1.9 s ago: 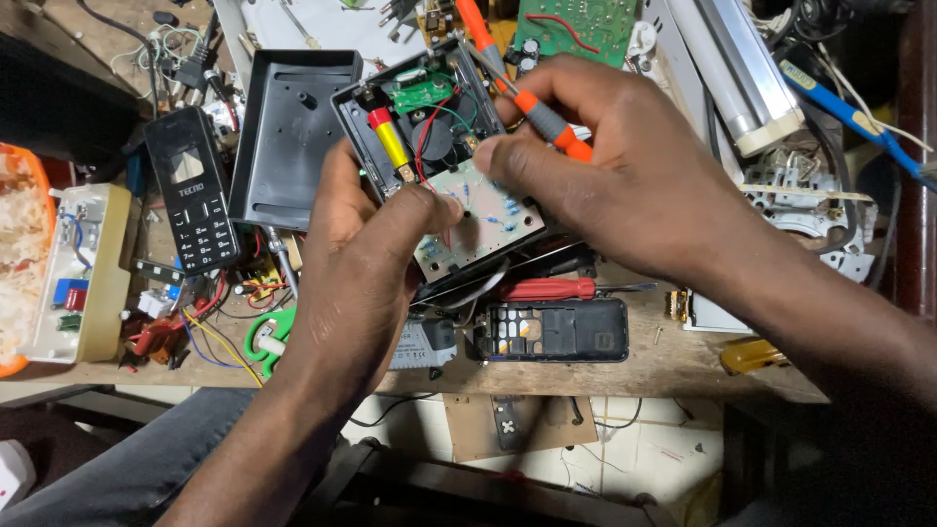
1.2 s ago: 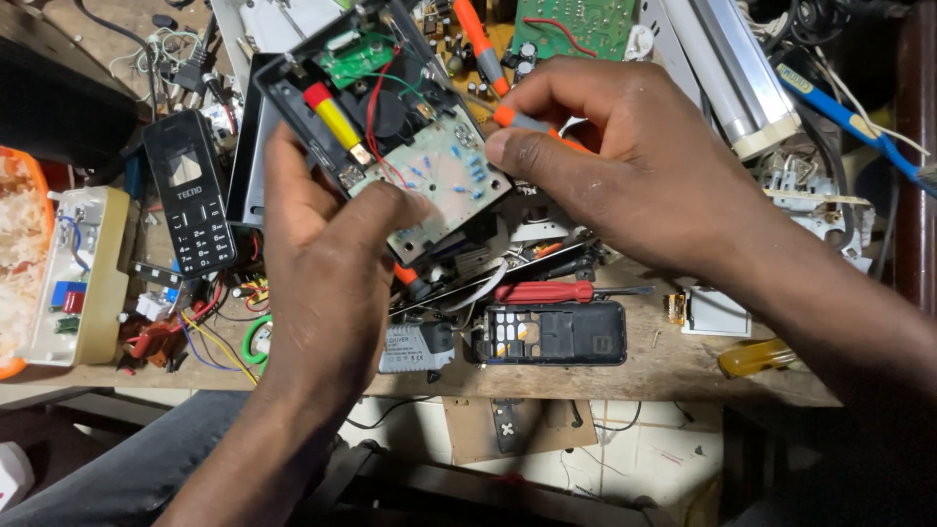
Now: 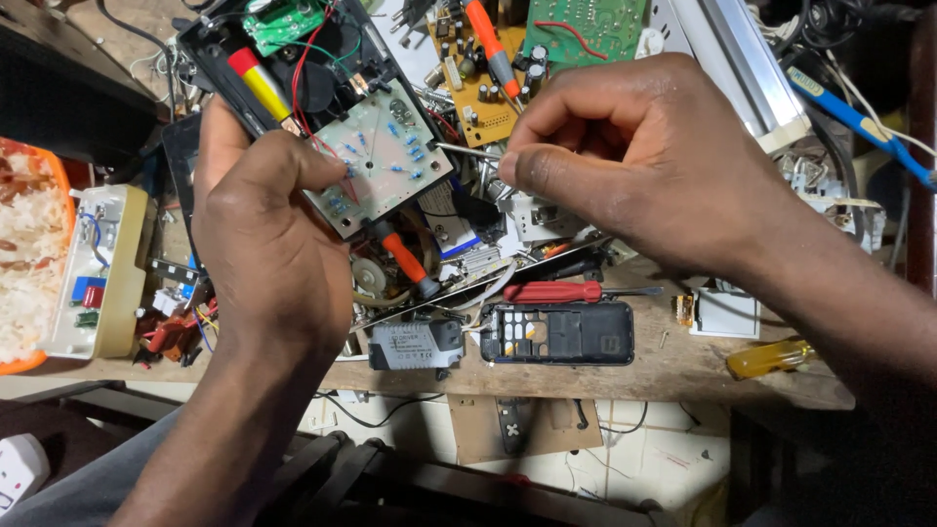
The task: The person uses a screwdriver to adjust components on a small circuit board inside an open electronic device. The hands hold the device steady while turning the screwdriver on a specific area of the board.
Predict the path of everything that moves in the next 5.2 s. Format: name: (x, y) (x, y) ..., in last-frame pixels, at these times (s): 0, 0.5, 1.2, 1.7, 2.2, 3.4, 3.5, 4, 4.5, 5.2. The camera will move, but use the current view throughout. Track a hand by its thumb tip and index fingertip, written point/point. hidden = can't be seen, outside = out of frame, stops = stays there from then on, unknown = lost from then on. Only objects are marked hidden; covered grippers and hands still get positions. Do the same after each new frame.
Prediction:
open black device with circuit board: (319, 105) (325, 117) (328, 124) (329, 127) (331, 121) (373, 138) (377, 144) (374, 131) (386, 131) (384, 145)
orange and grey screwdriver: (490, 155) (588, 186) (573, 212) (573, 218) (575, 209) (595, 175) (597, 183) (611, 160) (611, 155) hidden
left hand: (321, 169)/(295, 118) (243, 62)/(269, 38) (326, 82)/(308, 53) (362, 81)/(337, 55) (368, 77)/(284, 74) (337, 78)/(365, 109) (344, 77)/(375, 60) (342, 90)/(357, 62) (429, 152)/(383, 96) (432, 157)/(316, 108)
right hand: (504, 165)/(511, 180) (506, 202)/(513, 208) (505, 221)/(516, 225) (502, 239)/(514, 243) (508, 223)/(515, 228) (524, 186)/(540, 198) (526, 195)/(538, 208) (556, 163)/(555, 183) (562, 164)/(558, 175) (531, 137)/(554, 118)

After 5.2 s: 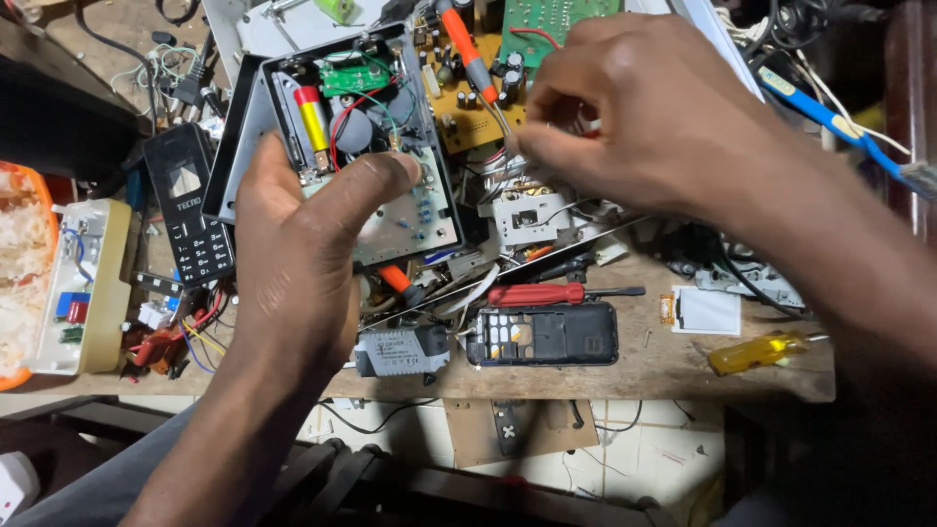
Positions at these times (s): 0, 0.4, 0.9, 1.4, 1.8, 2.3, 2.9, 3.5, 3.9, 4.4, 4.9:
open black device with circuit board: (366, 152) (373, 153) (370, 155) (373, 154) (374, 154) (365, 151) (367, 153) (368, 152) (378, 151) (384, 158) (387, 158)
orange and grey screwdriver: (466, 48) (457, 58) (438, 55) (547, 47) (554, 76) (555, 115) (556, 152) (556, 163) (590, 94) (620, 79) (639, 82)
left hand: (411, 163)/(299, 117) (404, 172)/(369, 130) (412, 173)/(360, 146) (412, 177)/(368, 128) (413, 175)/(370, 137) (391, 168)/(360, 127) (375, 156)/(355, 158) (371, 155)/(362, 158) (364, 168)/(340, 178) (360, 199)/(414, 95) (363, 221)/(418, 99)
right hand: (513, 140)/(536, 121) (544, 125)/(524, 132) (514, 156)/(498, 146) (457, 156)/(478, 134) (452, 178)/(474, 147) (428, 162)/(450, 146) (419, 172)/(443, 160) (413, 173)/(436, 165) (454, 171)/(460, 138) (457, 188)/(464, 152) (467, 205)/(467, 170)

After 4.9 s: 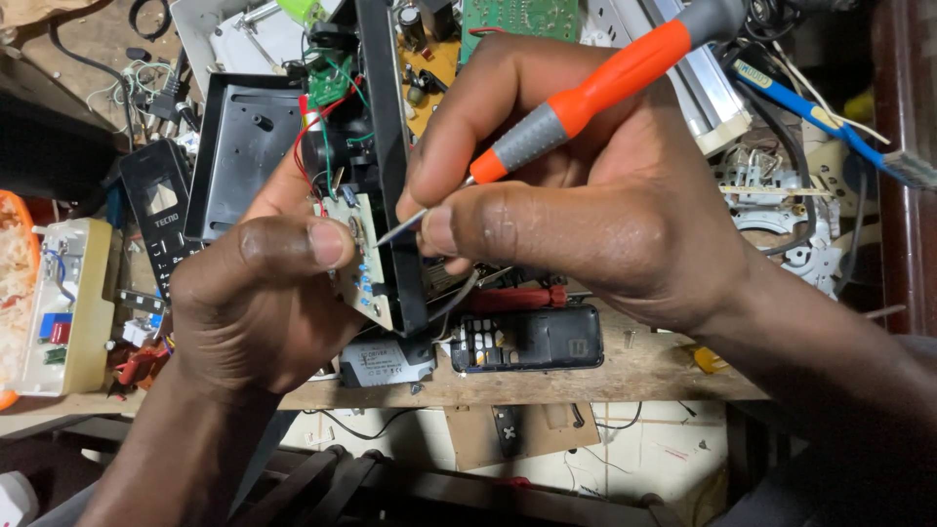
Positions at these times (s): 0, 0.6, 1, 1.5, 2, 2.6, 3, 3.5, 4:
open black device with circuit board: (359, 173) (351, 145) (337, 161) (330, 160) (330, 158) (333, 158) (337, 165) stops
orange and grey screwdriver: (578, 105) (601, 70) (589, 66) (586, 65) (583, 64) (584, 70) (581, 91) (577, 112) (589, 87)
left hand: (334, 240)/(391, 111) (399, 207)/(249, 104) (397, 203)/(293, 54) (396, 201)/(285, 45) (389, 198)/(286, 55) (386, 190)/(230, 83) (394, 197)/(331, 82) (400, 202)/(332, 87) (398, 203)/(345, 94)
right hand: (435, 222)/(435, 185) (468, 180)/(472, 148) (465, 173)/(472, 146) (469, 170)/(476, 144) (461, 165)/(472, 138) (451, 164)/(471, 141) (444, 169)/(468, 155) (442, 180)/(461, 166) (446, 173)/(473, 152)

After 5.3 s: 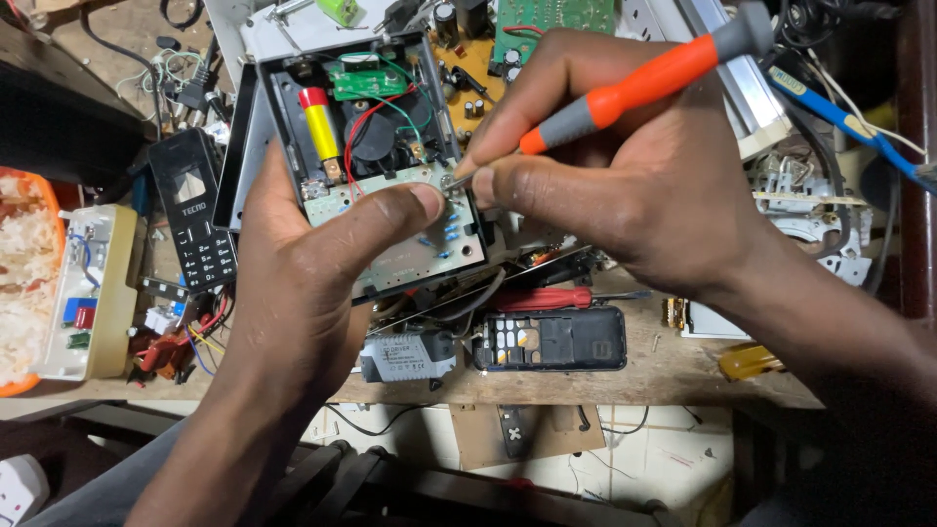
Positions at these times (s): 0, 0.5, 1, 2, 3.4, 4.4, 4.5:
open black device with circuit board: (372, 164) (370, 164) (373, 166) (386, 175) (388, 190) stops
orange and grey screwdriver: (606, 104) (607, 97) (602, 103) (611, 113) (608, 125) stops
left hand: (430, 194)/(382, 105) (429, 190)/(380, 109) (431, 193)/(379, 106) (441, 208)/(393, 124) (413, 218)/(402, 168) (423, 212)/(407, 166) (420, 211)/(402, 160)
right hand: (469, 176)/(492, 160) (468, 169)/(493, 156) (465, 165)/(492, 156) (488, 188)/(505, 177) (481, 208)/(506, 195) (488, 186)/(503, 176) (487, 189)/(502, 179)

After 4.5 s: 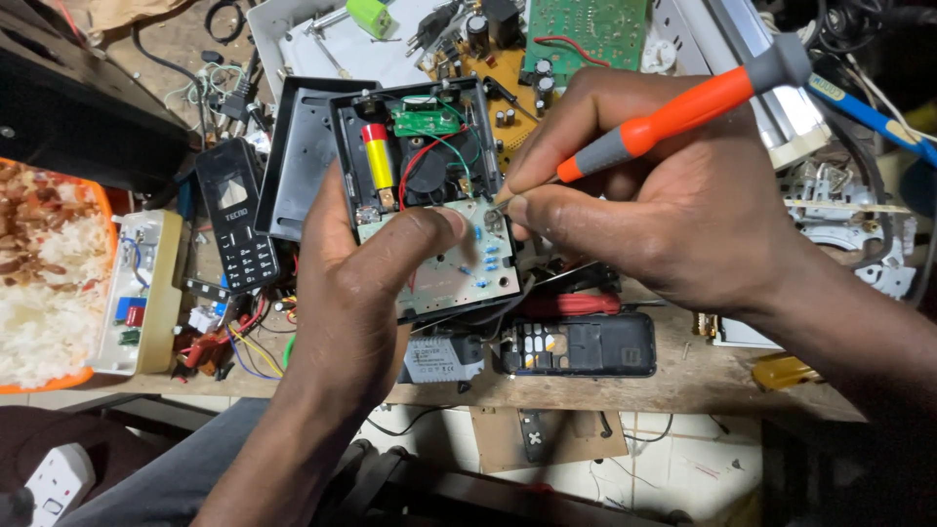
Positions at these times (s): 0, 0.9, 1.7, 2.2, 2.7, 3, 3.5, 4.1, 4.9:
orange and grey screwdriver: (641, 133) (635, 148) (636, 150) (636, 143) (639, 142) (642, 144) stops
left hand: (450, 221)/(431, 171) (465, 220)/(442, 164) (462, 214)/(431, 151) (465, 213)/(425, 145) (467, 212)/(424, 146) (473, 214)/(429, 147) (473, 222)/(436, 159) (468, 220)/(435, 154) (470, 210)/(416, 137)
right hand: (515, 200)/(530, 190) (519, 225)/(530, 210) (521, 212)/(532, 205) (520, 203)/(535, 202) (536, 211)/(542, 209) (540, 218)/(547, 211) (529, 226)/(542, 223) (535, 216)/(544, 212) (517, 226)/(530, 213)

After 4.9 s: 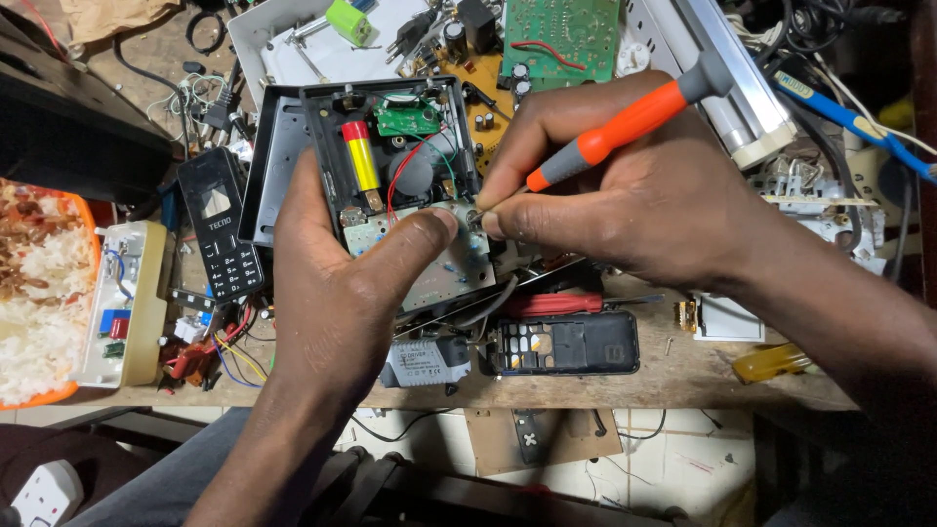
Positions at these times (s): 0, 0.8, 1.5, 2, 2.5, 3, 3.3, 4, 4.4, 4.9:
open black device with circuit board: (400, 198) (399, 185) (389, 184) (388, 189) (393, 191) (390, 187) stops
orange and grey screwdriver: (597, 143) (621, 128) (600, 142) (591, 155) (588, 155) (588, 154) (591, 154) (593, 158) (609, 145) (602, 156)
right hand: (483, 220)/(495, 208) (495, 191)/(516, 174) (510, 190)/(496, 193) (501, 195)/(491, 204) (495, 189)/(490, 199) (497, 189)/(496, 197) (496, 187)/(498, 200) (496, 196)/(499, 211) (499, 188)/(502, 194) (494, 190)/(501, 203)

